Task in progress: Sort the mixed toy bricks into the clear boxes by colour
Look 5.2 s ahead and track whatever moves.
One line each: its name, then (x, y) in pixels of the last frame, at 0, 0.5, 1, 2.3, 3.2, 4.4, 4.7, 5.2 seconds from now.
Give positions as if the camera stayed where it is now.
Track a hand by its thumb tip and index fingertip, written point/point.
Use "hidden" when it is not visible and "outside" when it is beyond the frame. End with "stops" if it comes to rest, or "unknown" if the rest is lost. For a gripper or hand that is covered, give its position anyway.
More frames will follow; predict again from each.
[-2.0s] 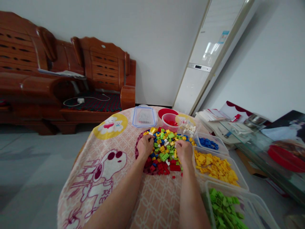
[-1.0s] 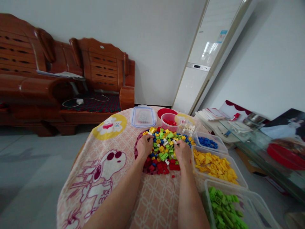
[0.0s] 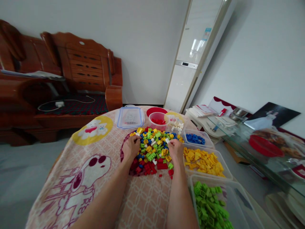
white toy brick: (168, 141) (174, 135) hidden hidden hidden hidden hidden hidden
white toy brick: (149, 149) (149, 149) (149, 149) (153, 143) (152, 144) hidden hidden hidden
right hand: (169, 143)/(168, 143) (175, 136)/(175, 135) (175, 133)/(175, 130) (155, 143)/(155, 145) (150, 146)/(155, 148) (178, 129)/(176, 128) (171, 130)/(171, 134) (170, 132)/(171, 133)

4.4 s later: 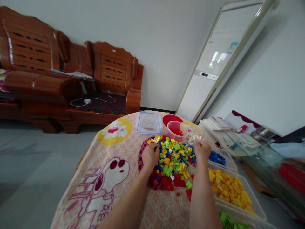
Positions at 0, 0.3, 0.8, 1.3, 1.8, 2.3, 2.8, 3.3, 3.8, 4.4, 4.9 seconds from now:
right hand: (197, 142)/(195, 141) (189, 142)/(188, 146) (187, 144)/(188, 145) (187, 148)/(185, 151) (182, 142)/(181, 146) (191, 147)/(191, 149) (192, 146)/(192, 148) (193, 143)/(192, 141) (196, 144)/(193, 142) (185, 151)/(182, 148) (185, 150)/(183, 147)

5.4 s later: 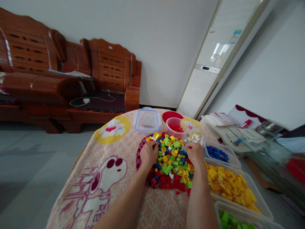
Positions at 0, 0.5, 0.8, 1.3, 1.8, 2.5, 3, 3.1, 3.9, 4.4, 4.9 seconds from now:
white toy brick: hidden hidden (184, 145) (196, 140) hidden hidden hidden hidden hidden hidden hidden
white toy brick: hidden hidden hidden hidden hidden hidden hidden hidden (184, 148) (190, 141) hidden
right hand: (187, 148)/(183, 148) (183, 147)/(181, 146) (184, 148)/(181, 144) (195, 142)/(197, 138) (189, 143)/(187, 141) (183, 149)/(181, 143) (184, 152)/(180, 147) (184, 152)/(180, 146) (185, 151)/(180, 148) (193, 140)/(191, 139) (191, 141)/(189, 140)

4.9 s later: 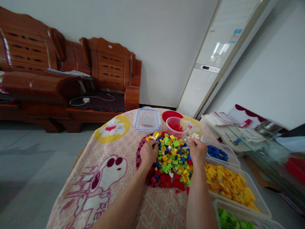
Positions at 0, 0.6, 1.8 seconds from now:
right hand: (191, 141)/(189, 139) (184, 150)/(182, 148) (191, 144)/(187, 140)

